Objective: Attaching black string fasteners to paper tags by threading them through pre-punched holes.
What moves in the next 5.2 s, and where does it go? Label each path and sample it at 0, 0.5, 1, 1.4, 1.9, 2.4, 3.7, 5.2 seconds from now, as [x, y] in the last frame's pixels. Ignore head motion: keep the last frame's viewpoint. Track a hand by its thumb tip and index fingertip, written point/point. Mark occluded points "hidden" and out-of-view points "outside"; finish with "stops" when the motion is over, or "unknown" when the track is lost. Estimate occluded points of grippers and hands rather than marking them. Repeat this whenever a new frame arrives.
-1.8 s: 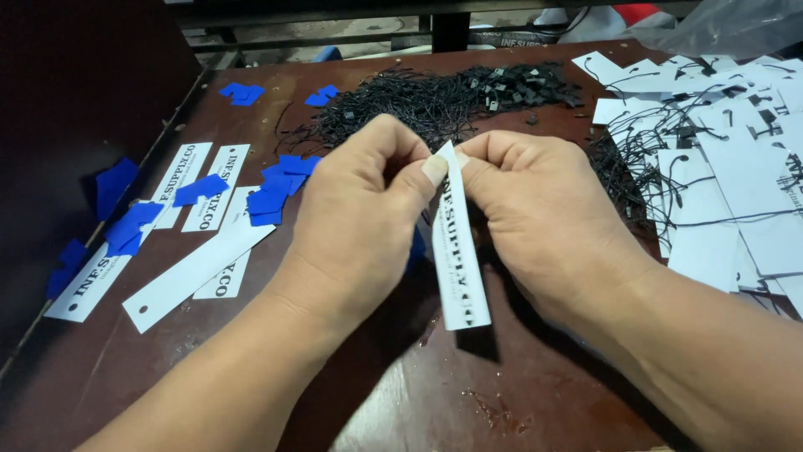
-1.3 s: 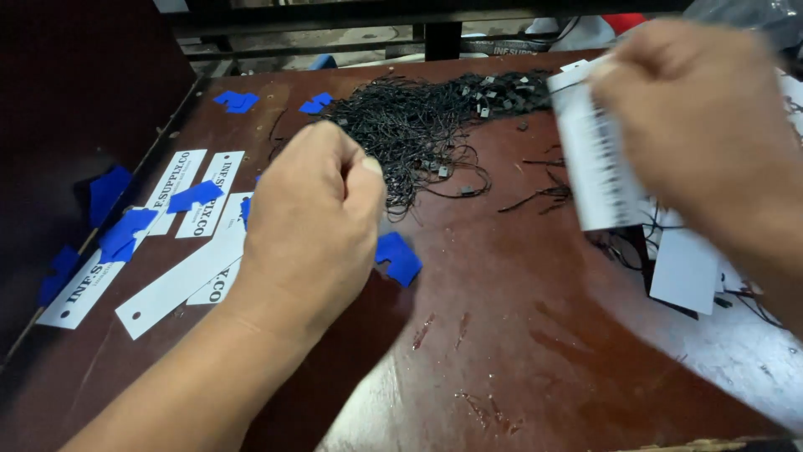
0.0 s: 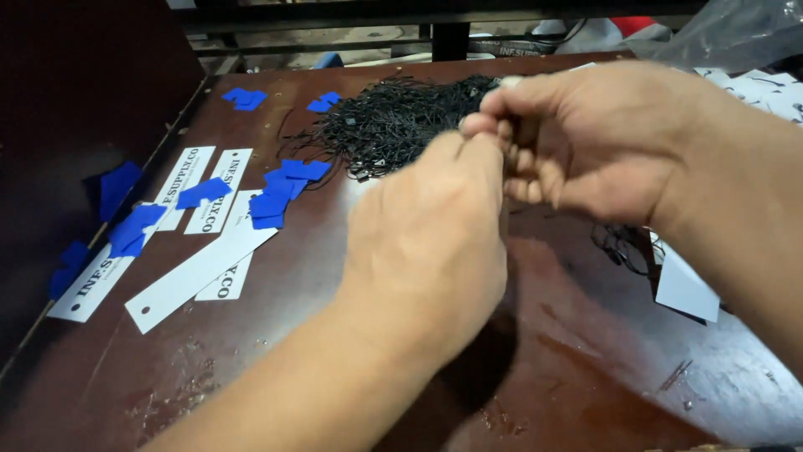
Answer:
white paper tag: [201, 274] [201, 274] [219, 250] [404, 193] [462, 188] [445, 209] [557, 144] [748, 179]
blue notched piece: [267, 210] [267, 210] [272, 206] [485, 203] [544, 263] stops
black string fastener: [502, 138] [589, 67] [471, 126] [446, 148] [471, 161] [462, 142] [570, 95] hidden
left hand: [468, 207]/[479, 201] [427, 260]/[406, 264] [212, 270]/[168, 272] [396, 161]/[374, 177] [430, 145]/[408, 122] [435, 122]/[448, 133] [402, 165]/[411, 194] [447, 224]/[470, 212]
right hand: [492, 105]/[495, 113] [563, 36]/[549, 33] [478, 111]/[460, 134] [449, 133]/[444, 163] [477, 155]/[486, 206] [462, 134]/[474, 177] [591, 75]/[597, 124] [439, 158]/[460, 170]

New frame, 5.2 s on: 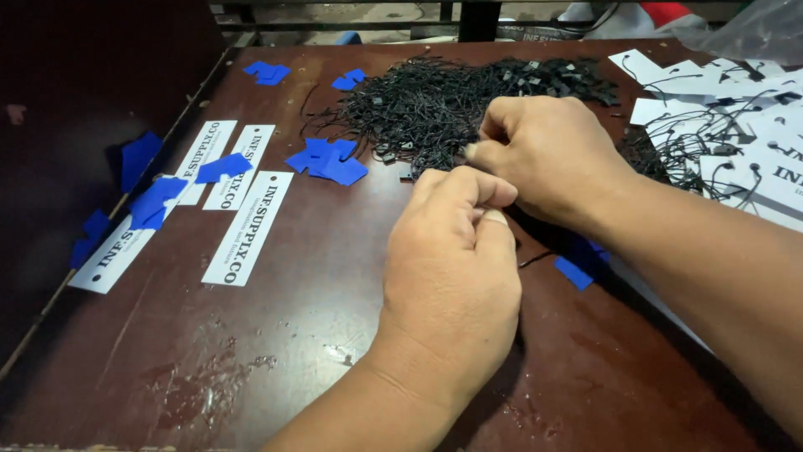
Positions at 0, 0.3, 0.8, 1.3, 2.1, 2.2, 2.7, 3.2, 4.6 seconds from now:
white paper tag: [248, 229] [248, 229] [248, 229] [248, 229] [261, 199] [265, 199] [257, 248] [251, 240] [269, 160]
left hand: [486, 215]/[511, 204] [496, 184]/[493, 128] [481, 144]/[491, 156] [432, 139]/[443, 157] [280, 210]/[203, 203] [275, 225]/[224, 200] [305, 219]/[287, 186] [292, 189]/[276, 179] [308, 205]/[286, 149]
right hand: [472, 145]/[492, 158] [558, 112]/[543, 124] [718, 26]/[711, 32] [653, 116]/[637, 106] [489, 190]/[497, 213] stops

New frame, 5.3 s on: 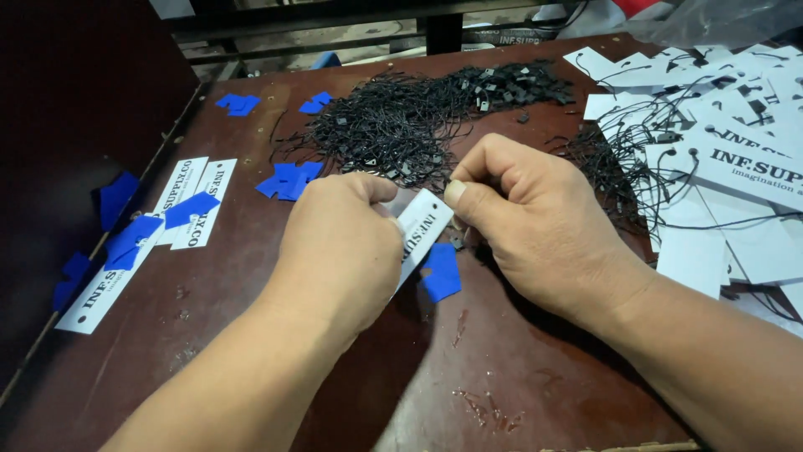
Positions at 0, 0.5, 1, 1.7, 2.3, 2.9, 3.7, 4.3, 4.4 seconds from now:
white paper tag: [420, 232] [422, 256] [422, 210] [457, 258] [651, 157] [680, 214] stops
black string fastener: [449, 195] [444, 195] [450, 199] [462, 172] [613, 91] [640, 240] stops
black string fastener: hidden hidden hidden hidden hidden hidden [470, 102] [557, 7] [546, 18]
left hand: [379, 220]/[402, 196] [410, 236]/[435, 180] [401, 238]/[452, 186] [441, 166]/[433, 174] [311, 172]/[320, 201] [430, 265]/[425, 277] [413, 150]/[405, 94] [426, 136]/[430, 154] [415, 133]/[422, 150]
right hand: [452, 189]/[457, 211] [446, 195]/[455, 221] [453, 196]/[458, 220] [478, 188]/[461, 211] [639, 89]/[632, 116] [636, 110]/[626, 102] [470, 93]/[478, 76] outside unknown

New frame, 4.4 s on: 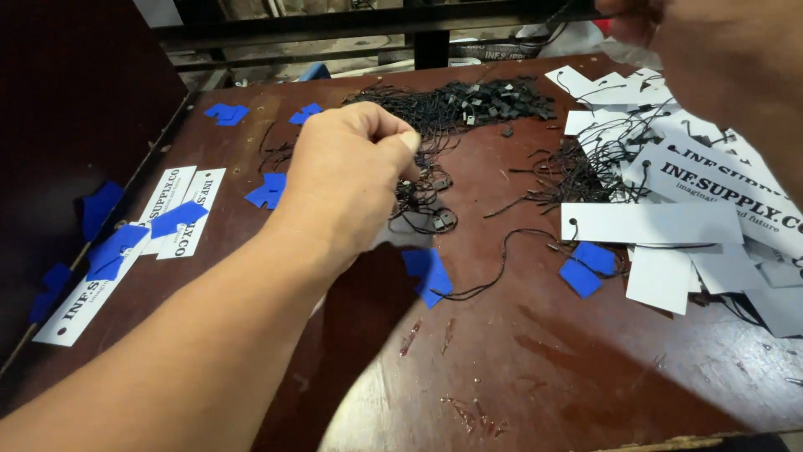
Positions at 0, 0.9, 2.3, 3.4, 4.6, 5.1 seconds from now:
white paper tag: [191, 213] [191, 213] [191, 213] [191, 213] [212, 207] [212, 210]
white paper tag: [164, 207] [164, 207] [189, 197] [196, 196] stops
white paper tag: [82, 301] [82, 301] [82, 301] [144, 233] hidden [88, 283]
black string fastener: [531, 37] [408, 167] [447, 180] [444, 189] stops
left hand: [408, 142]/[415, 158] [408, 150]/[394, 150] [194, 163]/[167, 142] [102, 263]/[117, 261] [185, 196]/[200, 168] [232, 207]/[215, 156]

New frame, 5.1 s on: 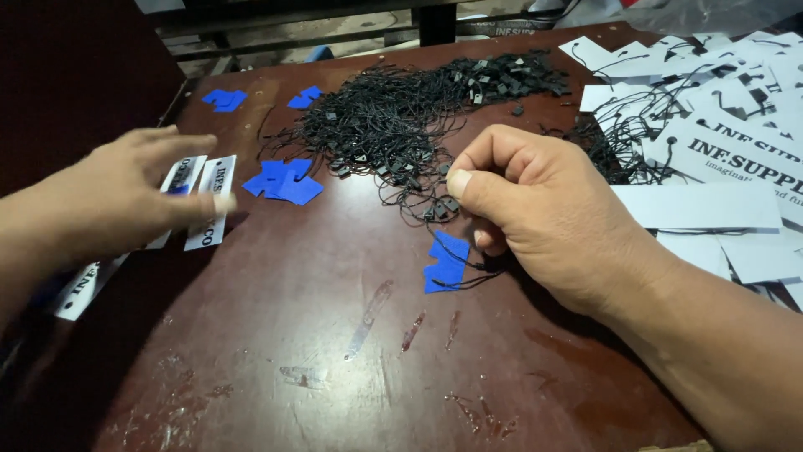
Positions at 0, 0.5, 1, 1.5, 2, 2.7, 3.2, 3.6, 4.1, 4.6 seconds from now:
white paper tag: [211, 202] [207, 180] [205, 102] [380, 164] [453, 187] [502, 226] [549, 132] [669, 138] [686, 155] [705, 174]
black string fastener: [448, 181] [447, 180] [447, 180] [459, 163] [474, 161] [476, 143] [527, 71] [604, 76] [609, 137] [614, 204]
left hand: [230, 199]/[212, 146] [239, 201]/[209, 158] [217, 149]/[219, 108] [364, 208]/[390, 146] [459, 237]/[500, 153] [454, 143]/[440, 154] [253, 95]/[267, 99] [288, 125]/[297, 121] [453, 179]/[451, 217] [361, 184]/[371, 204]
right hand: [452, 180]/[466, 197] [451, 178]/[465, 197] [453, 180]/[465, 199] [465, 159]/[472, 179] [477, 157]/[477, 176] [475, 154]/[484, 178] [557, 77]/[565, 118] [650, 72]/[644, 67] [491, 214]/[456, 175] [659, 76]/[640, 17]

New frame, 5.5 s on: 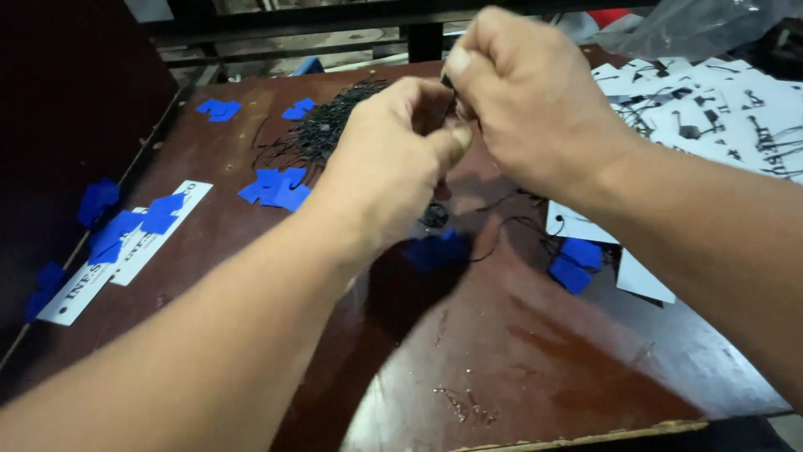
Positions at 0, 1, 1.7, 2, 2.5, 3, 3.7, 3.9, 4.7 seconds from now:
white paper tag: [82, 285] [82, 285] [121, 252] [140, 243] [144, 274] [146, 257] [166, 235] [155, 228] [181, 263]
blue notched piece: [114, 236] [114, 236] [114, 236] [146, 225] [156, 225] [156, 225] [156, 225] [152, 208] [141, 208]
black string fastener: [449, 90] [420, 135] [444, 176] [446, 182] [441, 186] [443, 193] stops
left hand: [456, 136]/[445, 93] [420, 118]/[426, 73] [148, 261]/[115, 275] [147, 263]/[147, 243] [98, 309]/[98, 266] [167, 277]/[133, 254] [166, 264]/[132, 254] [151, 258]/[129, 262] [147, 258]/[147, 235]
right hand: [462, 57]/[468, 93] [412, 152]/[412, 140] [446, 169]/[464, 189] [450, 181]/[461, 199] [449, 185]/[457, 202] stops

